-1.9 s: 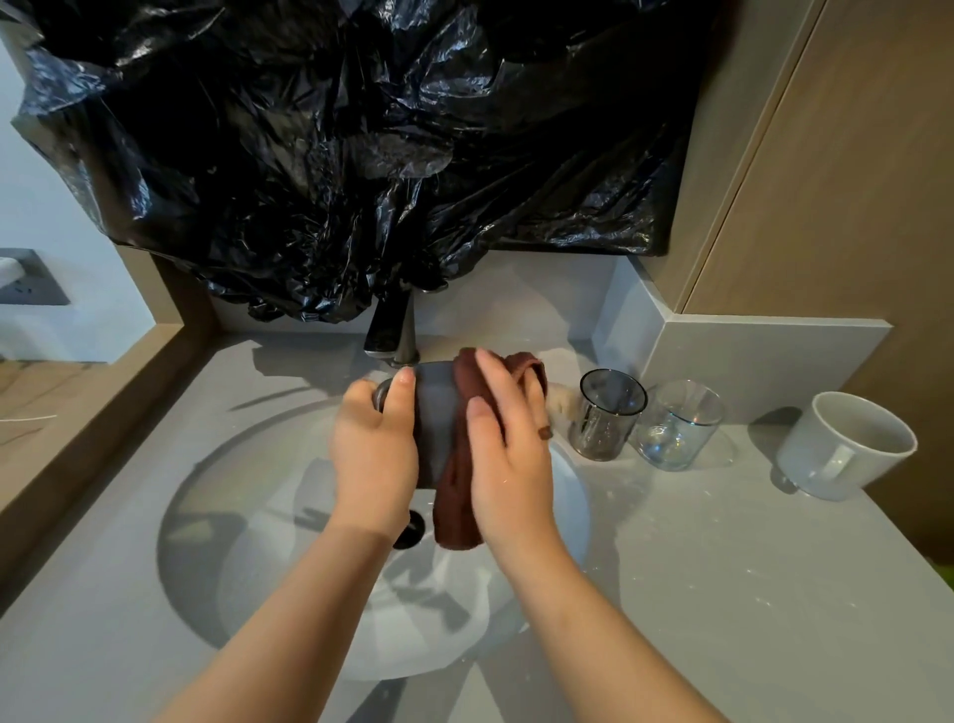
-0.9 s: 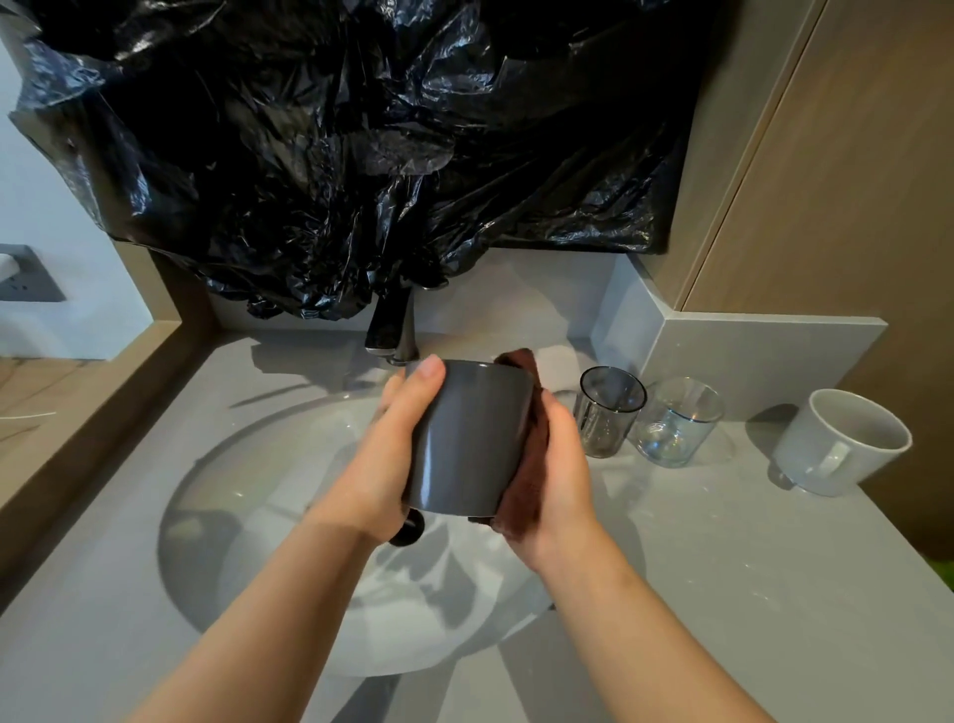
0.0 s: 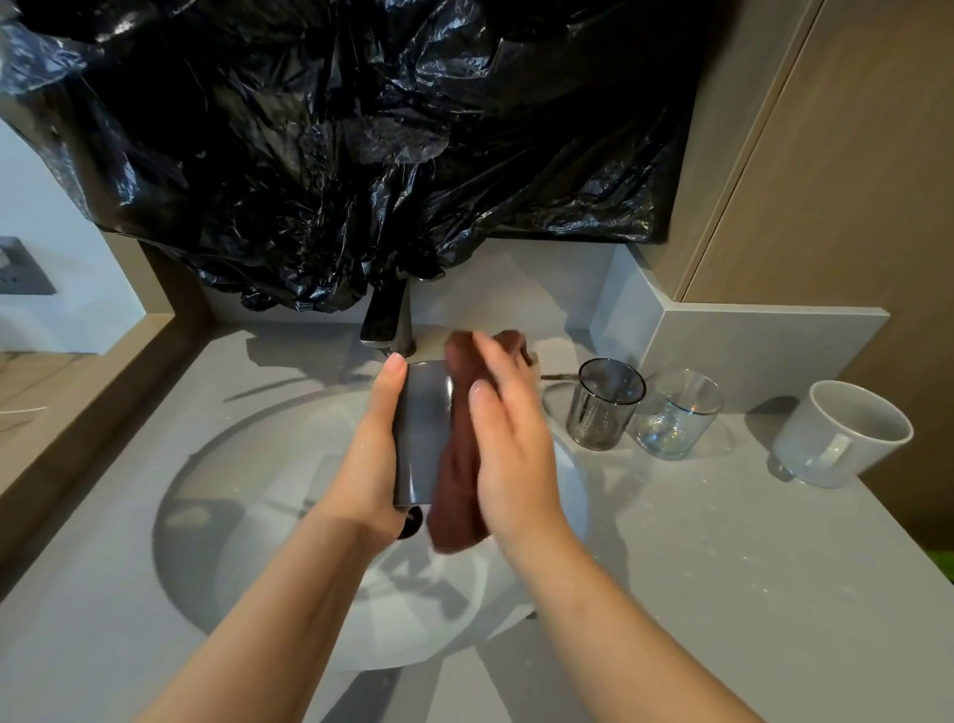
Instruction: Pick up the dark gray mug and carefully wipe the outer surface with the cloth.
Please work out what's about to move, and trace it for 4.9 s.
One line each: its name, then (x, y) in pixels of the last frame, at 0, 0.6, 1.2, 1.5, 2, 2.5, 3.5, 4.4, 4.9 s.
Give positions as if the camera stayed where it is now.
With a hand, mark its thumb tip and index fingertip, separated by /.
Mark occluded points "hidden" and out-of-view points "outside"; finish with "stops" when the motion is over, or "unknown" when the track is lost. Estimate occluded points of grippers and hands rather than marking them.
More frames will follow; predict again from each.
dark gray mug: (428, 431) (455, 447) (461, 446) (449, 418) (435, 414) (432, 405) (468, 430) (449, 427) (444, 442)
brown cloth: (464, 443) (520, 433) (537, 424) (514, 432) (533, 425) (494, 431) (533, 454) (498, 492) (517, 447)
left hand: (406, 355)/(488, 383) (444, 364)/(476, 403) (455, 359)/(453, 370) (488, 421)/(432, 342) (427, 381)/(418, 346) (463, 374)/(404, 333) (455, 424)/(438, 334) (439, 413)/(450, 391) (463, 411)/(418, 327)
right hand: (468, 376)/(461, 330) (521, 366)/(474, 382) (524, 362)/(494, 380) (528, 363)/(500, 375) (529, 340)/(458, 354) (522, 336)/(502, 321) (520, 352)/(482, 370) (517, 379)/(498, 346) (487, 369)/(482, 347)

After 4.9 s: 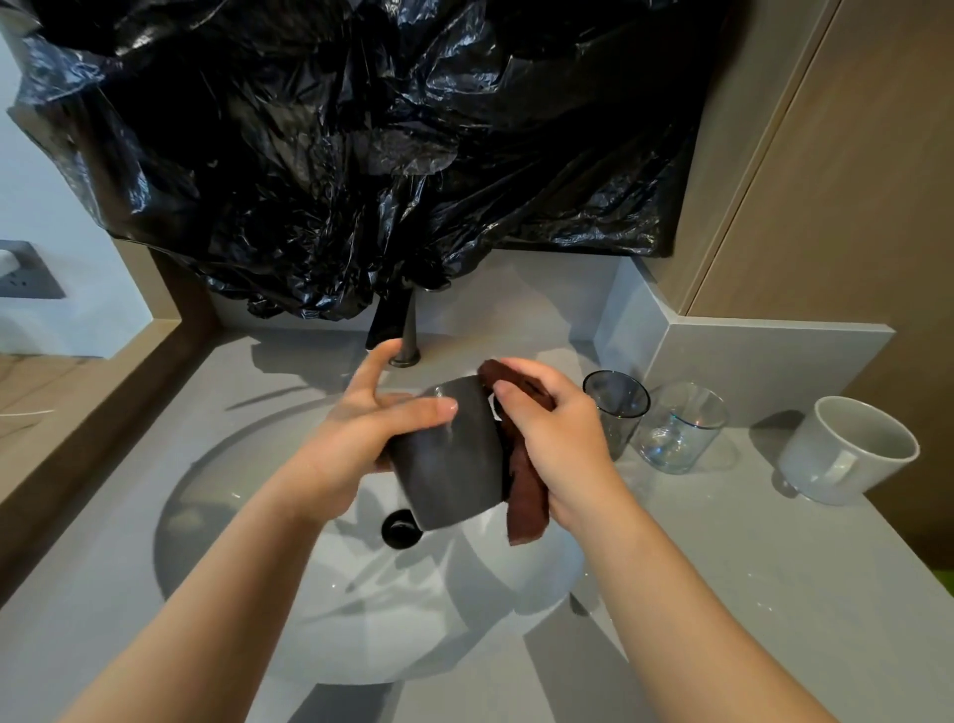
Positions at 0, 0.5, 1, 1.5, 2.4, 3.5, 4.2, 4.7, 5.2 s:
dark gray mug: (449, 453) (433, 434) (427, 476) (443, 418) (446, 451) (437, 435) (441, 438) (475, 419) (480, 439)
brown cloth: (522, 459) (525, 455) (531, 498) (510, 482) (495, 548) (484, 484) (491, 459) (536, 474) (534, 484)
left hand: (468, 423)/(424, 337) (452, 441)/(430, 389) (433, 460)/(453, 430) (434, 413)/(440, 398) (431, 396)/(460, 420) (407, 379)/(445, 398) (417, 358)/(458, 396) (432, 400)/(447, 343) (439, 396)/(461, 359)
right hand: (493, 381)/(488, 358) (541, 373)/(541, 396) (462, 437)/(458, 409) (451, 450)/(462, 411) (427, 521)/(417, 469) (448, 498)/(430, 439) (428, 482)/(420, 451) (461, 460)/(448, 402) (472, 447)/(446, 421)

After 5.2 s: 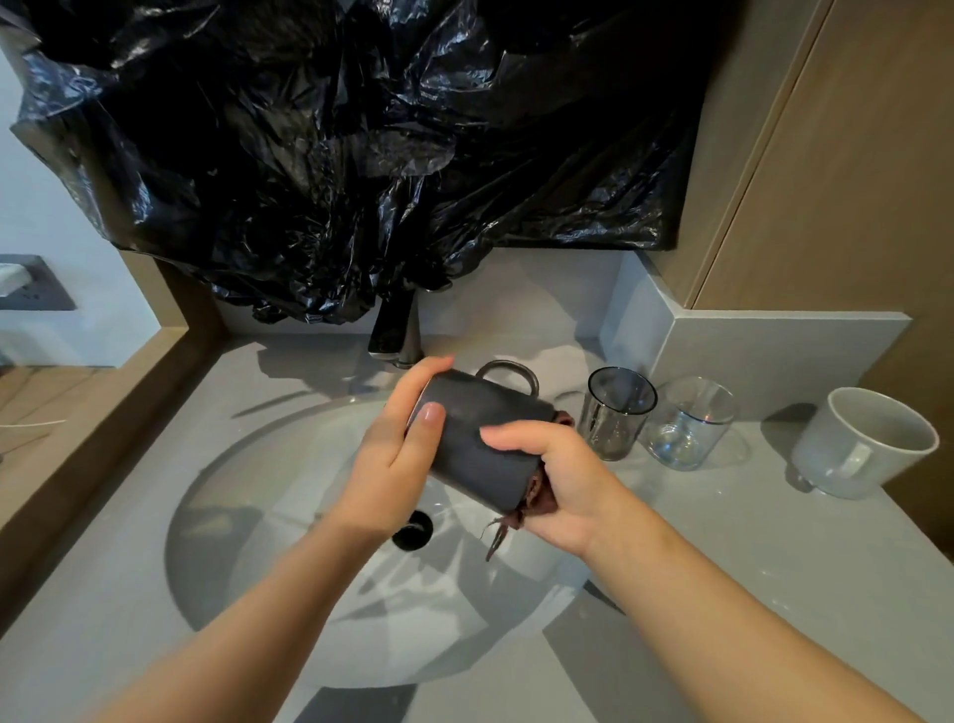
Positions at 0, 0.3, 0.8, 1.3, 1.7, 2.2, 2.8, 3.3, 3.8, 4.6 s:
dark gray mug: (481, 440) (458, 440) (458, 445) (465, 433) (477, 430) (450, 444) (427, 454) (429, 452) (400, 438) (456, 436)
brown cloth: (537, 484) (497, 478) (490, 476) (530, 471) (534, 471) (497, 463) (445, 476) (451, 484) (481, 428) (537, 477)
left hand: (439, 398)/(461, 359) (417, 356)/(459, 397) (420, 369)/(455, 398) (419, 364)/(456, 360) (456, 386)/(462, 345) (417, 379)/(457, 409) (400, 401)/(447, 435) (406, 396)/(446, 424) (372, 404)/(414, 414) (407, 398)/(446, 421)
right hand: (473, 448)/(447, 423) (451, 495)/(436, 476) (456, 521)/(443, 480) (458, 433)/(451, 411) (483, 417)/(448, 404) (421, 507)/(425, 452) (413, 559)/(436, 503) (418, 520)/(439, 488) (440, 431)/(444, 401) (523, 441)/(503, 423)

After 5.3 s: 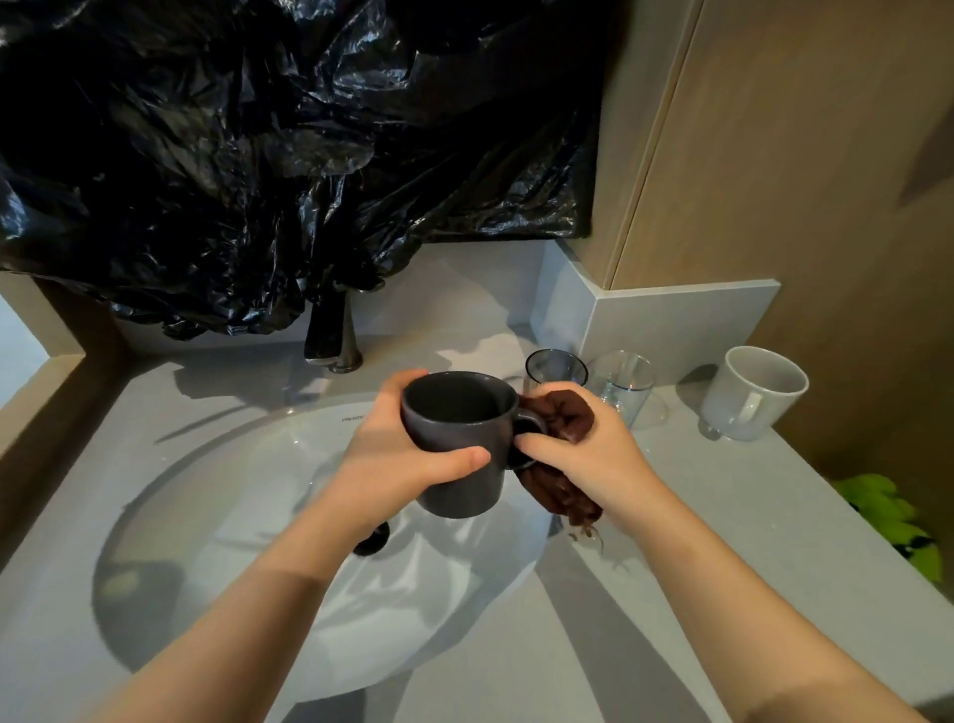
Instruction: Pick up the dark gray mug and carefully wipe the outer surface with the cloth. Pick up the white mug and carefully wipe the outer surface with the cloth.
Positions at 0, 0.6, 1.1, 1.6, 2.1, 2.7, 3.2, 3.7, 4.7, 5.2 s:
dark gray mug: (461, 440) (667, 466) (698, 418) (684, 391) stops
white mug: (753, 392) (753, 392) (753, 392) (753, 392) (753, 392) (752, 395) (747, 454) (489, 474) (328, 492) (333, 484)
brown cloth: (558, 462) (772, 525) (738, 492) (709, 478) (816, 462) (828, 489) (828, 543) (569, 550) (417, 549) (421, 552)
left hand: (483, 452)/(438, 370) (695, 482)/(653, 409) (664, 423)/(657, 410) (651, 418)/(638, 407) (737, 418)/(740, 416) (762, 400)/(737, 406) (733, 464)/(749, 493) (458, 484)/(471, 529) (316, 534)/(301, 560) (316, 542)/(315, 559)
right hand: (520, 442)/(519, 408) (719, 471)/(724, 479) (713, 441)/(730, 446) (680, 418)/(700, 414) (803, 417)/(810, 416) (817, 444)/(829, 440) (799, 494)/(812, 493) (550, 504)/(561, 499) (413, 506)/(420, 505) (416, 511)/(420, 509)

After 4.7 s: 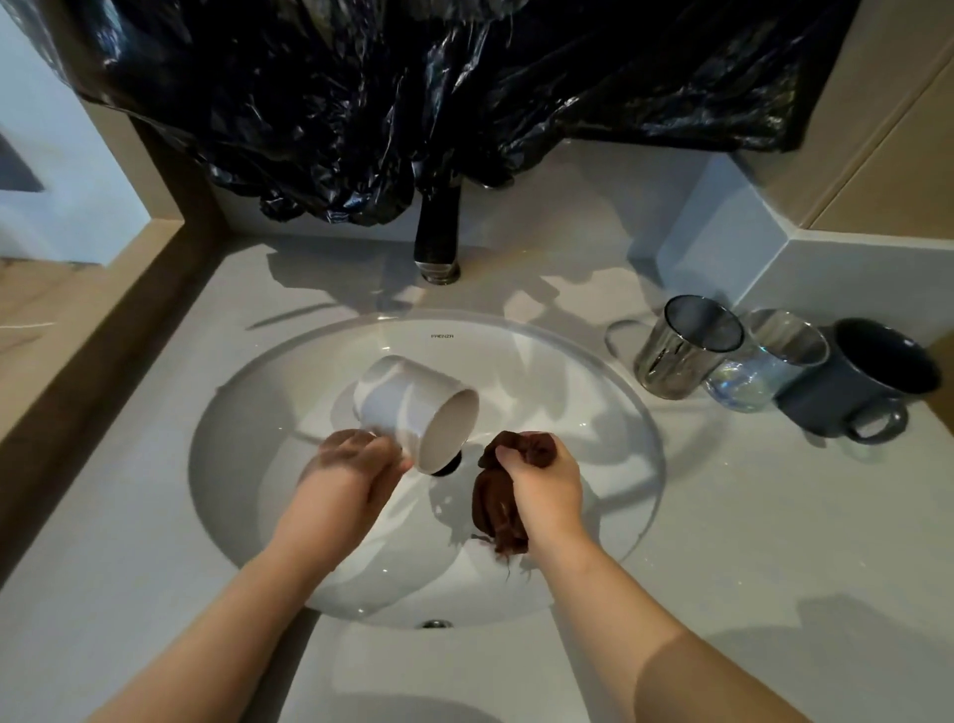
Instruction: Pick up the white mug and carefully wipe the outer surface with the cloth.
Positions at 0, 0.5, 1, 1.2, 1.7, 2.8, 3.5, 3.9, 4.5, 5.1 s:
white mug: (416, 413) (422, 407) (415, 419) (407, 429) hidden hidden (473, 394) (457, 367) (491, 410) (484, 396)
brown cloth: (502, 492) (506, 496) (503, 497) (504, 490) (431, 463) (480, 398) (516, 404) (500, 387) (531, 404) (537, 397)
left hand: (402, 457)/(383, 477) (400, 464)/(396, 478) (408, 457)/(384, 484) (378, 428)/(386, 461) (427, 463)/(467, 469) (452, 399)/(443, 427) (449, 380)/(444, 422) (449, 367)/(443, 411) (454, 376)/(436, 420) (432, 345)/(416, 399)
right hand: (502, 446)/(512, 446) (506, 451)/(511, 451) (502, 452)/(510, 450) (504, 443)/(507, 442) (426, 464)/(413, 443) (467, 402)/(480, 343) (495, 366)/(513, 313) (480, 377)/(513, 311) (535, 336)/(511, 331) (535, 324)/(516, 317)

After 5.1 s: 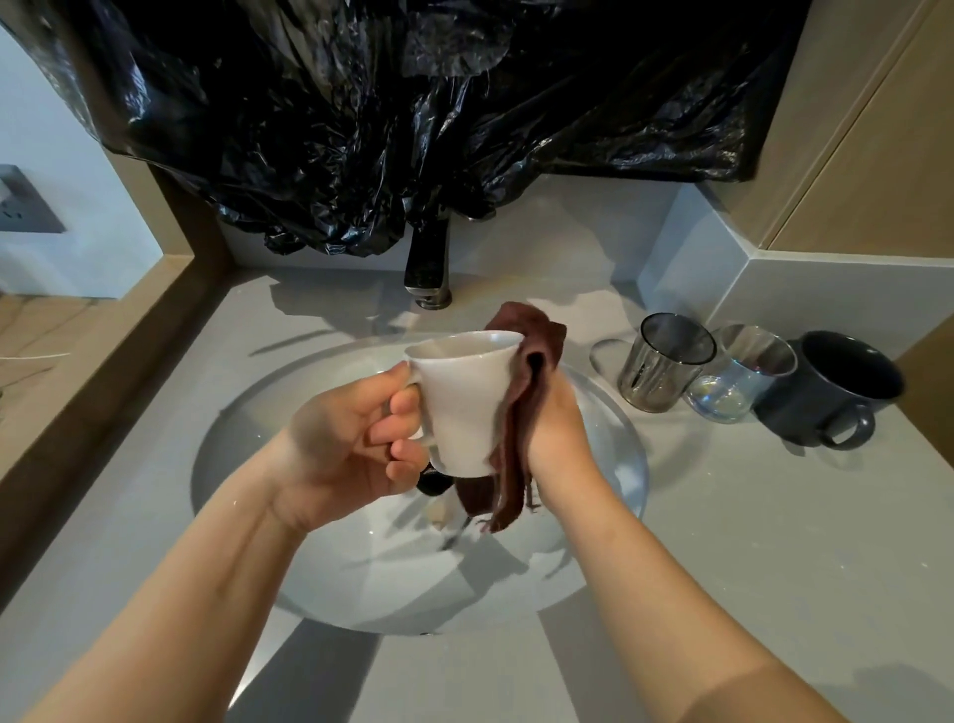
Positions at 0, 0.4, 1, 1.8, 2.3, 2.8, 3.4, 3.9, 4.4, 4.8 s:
white mug: (464, 402) (482, 415) (451, 388) (454, 396) (451, 408) (464, 411) (435, 401) (445, 405) (431, 377) (441, 385)
brown cloth: (520, 408) (550, 408) (496, 429) (511, 409) (529, 391) (523, 424) (511, 402) (503, 381) (490, 413) (510, 397)
left hand: (418, 359)/(402, 408) (448, 375)/(408, 425) (487, 364)/(434, 327) (437, 326)/(447, 335) (430, 352)/(438, 337) (506, 430)/(449, 340) (454, 370)/(397, 336) (458, 360)/(411, 336) (437, 323)/(387, 318) (451, 335)/(402, 319)
right hand: (515, 340)/(499, 334) (522, 330)/(484, 364) (492, 373)/(495, 352) (526, 321)/(491, 337) (496, 323)/(451, 345) (493, 363)/(494, 358) (497, 337)/(490, 346) (511, 329)/(496, 299) (486, 340)/(498, 308) (502, 328)/(516, 273)

